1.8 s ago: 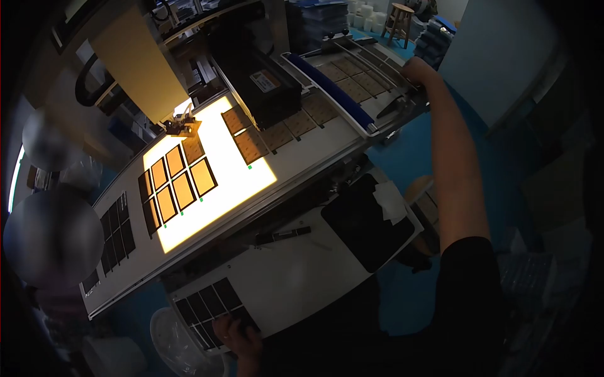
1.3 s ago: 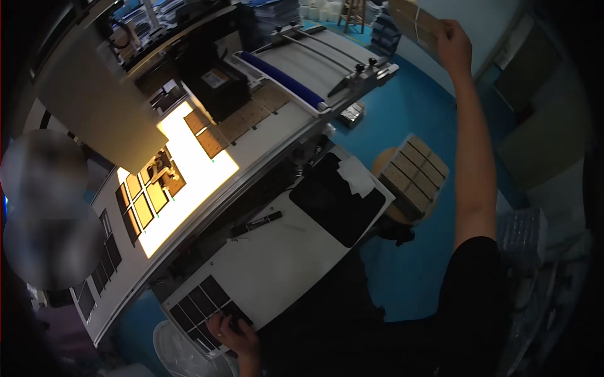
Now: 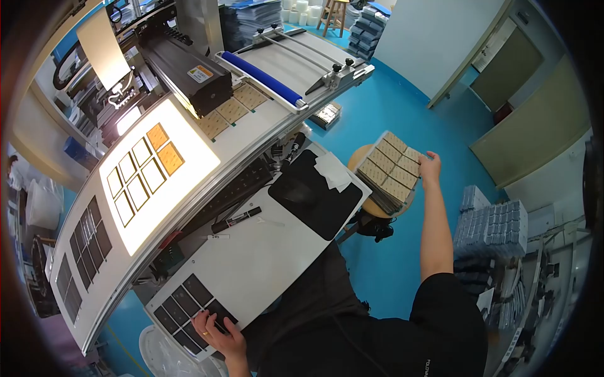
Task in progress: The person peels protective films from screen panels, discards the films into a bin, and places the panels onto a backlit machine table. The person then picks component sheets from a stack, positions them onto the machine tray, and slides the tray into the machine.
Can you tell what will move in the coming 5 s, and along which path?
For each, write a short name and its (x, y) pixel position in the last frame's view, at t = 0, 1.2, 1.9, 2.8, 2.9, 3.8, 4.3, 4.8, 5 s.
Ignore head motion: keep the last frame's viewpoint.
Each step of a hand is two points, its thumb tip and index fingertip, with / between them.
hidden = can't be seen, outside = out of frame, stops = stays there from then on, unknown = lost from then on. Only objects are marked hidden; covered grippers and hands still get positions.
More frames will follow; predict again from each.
black eight-panel screen sheet: (193, 315) (193, 315) (197, 318) (197, 315) (197, 315) (206, 315) (208, 314) (210, 319) (210, 321)
brown eight-panel sheet: (393, 166) (385, 177) stops
clear protective film: hidden hidden hidden hidden hidden (199, 320) (187, 321) (123, 349) outside
left hand: (224, 321)/(215, 317) (236, 334)/(211, 313) (236, 340)/(230, 338) (233, 331)/(230, 330) (232, 330)/(229, 329) (236, 328)/(232, 327) (161, 312)/(160, 312) (110, 371)/(111, 368) outside
right hand: (421, 156)/(427, 152) (222, 303)/(214, 295) (234, 316)/(233, 316) (237, 329)/(238, 325) (237, 327)/(238, 325) (246, 326)/(250, 334) (247, 323)/(250, 332) (247, 323)/(249, 332) (245, 329)/(250, 338)

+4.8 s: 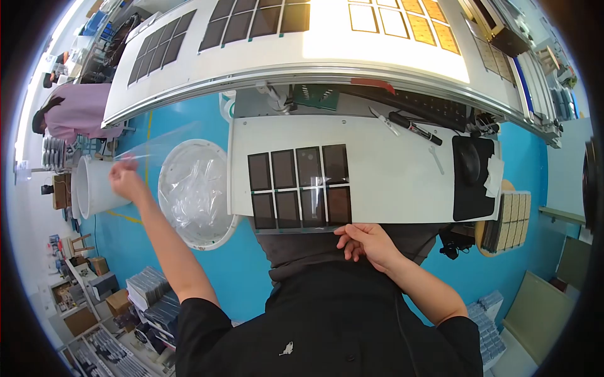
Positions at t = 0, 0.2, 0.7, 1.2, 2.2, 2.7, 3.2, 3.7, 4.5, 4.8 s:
black eight-panel screen sheet: (299, 188) (297, 191) (293, 188) (298, 187) (304, 186) (294, 184) (292, 186) (288, 189) (264, 168) (263, 167)
clear protective film: (159, 148) (122, 179) (195, 191) hidden hidden hidden hidden hidden hidden hidden
clear protective film: hidden hidden hidden hidden (299, 173) (189, 199) (195, 196) hidden hidden hidden
left hand: (118, 162)/(123, 161) (109, 174)/(109, 170) (198, 196)/(199, 197) (255, 143)/(256, 132) (281, 177)/(282, 175) (164, 199)/(164, 198) (190, 194)/(189, 191) (249, 224)/(261, 228) (199, 179)/(212, 174) (201, 175)/(214, 171)
right hand: (348, 226)/(337, 235) (345, 232)/(337, 242) (345, 230)/(348, 236) (335, 138)/(337, 150) (341, 135)/(338, 145) (338, 136)/(337, 146) (336, 140)/(335, 150) (335, 143)/(340, 157) (473, 127)/(466, 124) (561, 87)/(560, 89)

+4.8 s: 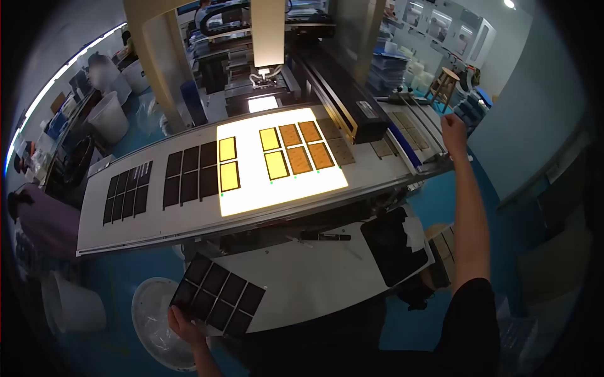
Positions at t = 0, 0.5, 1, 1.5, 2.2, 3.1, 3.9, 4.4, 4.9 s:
right hand: (442, 118)/(443, 120) (428, 128)/(443, 134) (427, 130)/(444, 136) (428, 127)/(444, 139) (428, 128)/(445, 140) (427, 129)/(445, 136) (427, 128)/(444, 140) stops

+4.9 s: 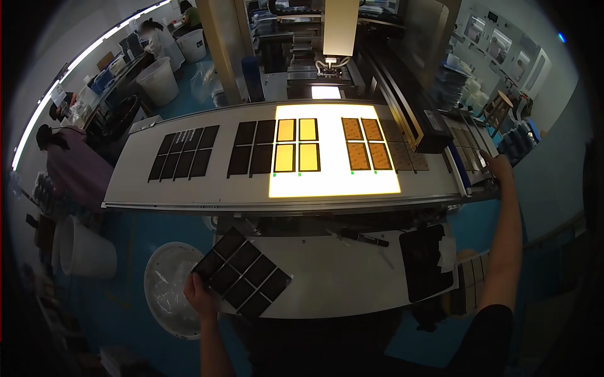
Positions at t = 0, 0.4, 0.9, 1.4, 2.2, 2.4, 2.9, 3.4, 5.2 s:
black eight-panel screen sheet: (241, 275) (241, 275) (122, 260) (120, 163) (135, 164) (138, 165) (138, 163) stops
left hand: (195, 273)/(205, 278) (194, 276)/(204, 278) (90, 288)/(97, 282) (84, 177)/(89, 174) unknown

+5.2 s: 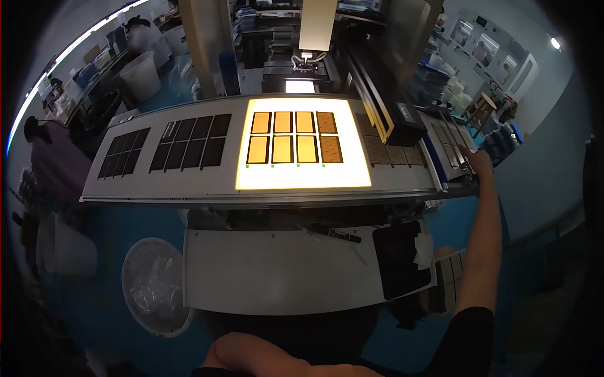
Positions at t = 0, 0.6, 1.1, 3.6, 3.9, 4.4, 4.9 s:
brown eight-panel sheet: (452, 142) (452, 142) (452, 142) hidden (473, 143) (480, 141) (523, 129)
left hand: outside (327, 333)/(315, 341) (233, 340)/(225, 342) unknown
right hand: (460, 147)/(477, 158) (466, 145)/(477, 159) (470, 155)/(479, 159) unknown

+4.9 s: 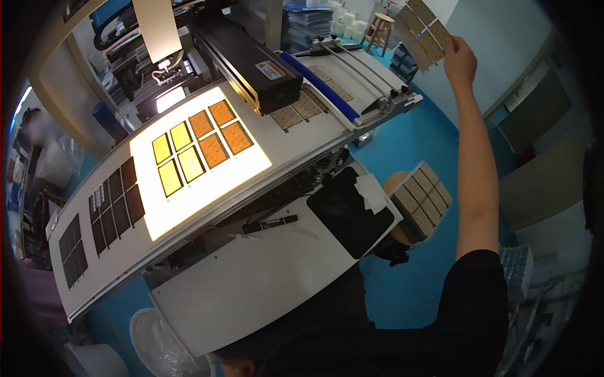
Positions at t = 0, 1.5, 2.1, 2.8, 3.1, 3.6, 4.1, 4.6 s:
brown eight-panel sheet: (422, 33) (423, 197) (418, 205) stops
left hand: (252, 362)/(248, 368) (255, 365)/(251, 371) (256, 373)/(251, 373) (247, 371)/(255, 366) (248, 373)/(252, 367) (253, 375)/(249, 366) (255, 374)/(249, 367) outside/(241, 375)
right hand: (448, 40)/(449, 39) (451, 193)/(454, 195) (421, 107)/(427, 105) (363, 82)/(384, 85) (362, 83)/(384, 87) (361, 84)/(384, 81) (361, 84)/(384, 82) (355, 85)/(382, 81)

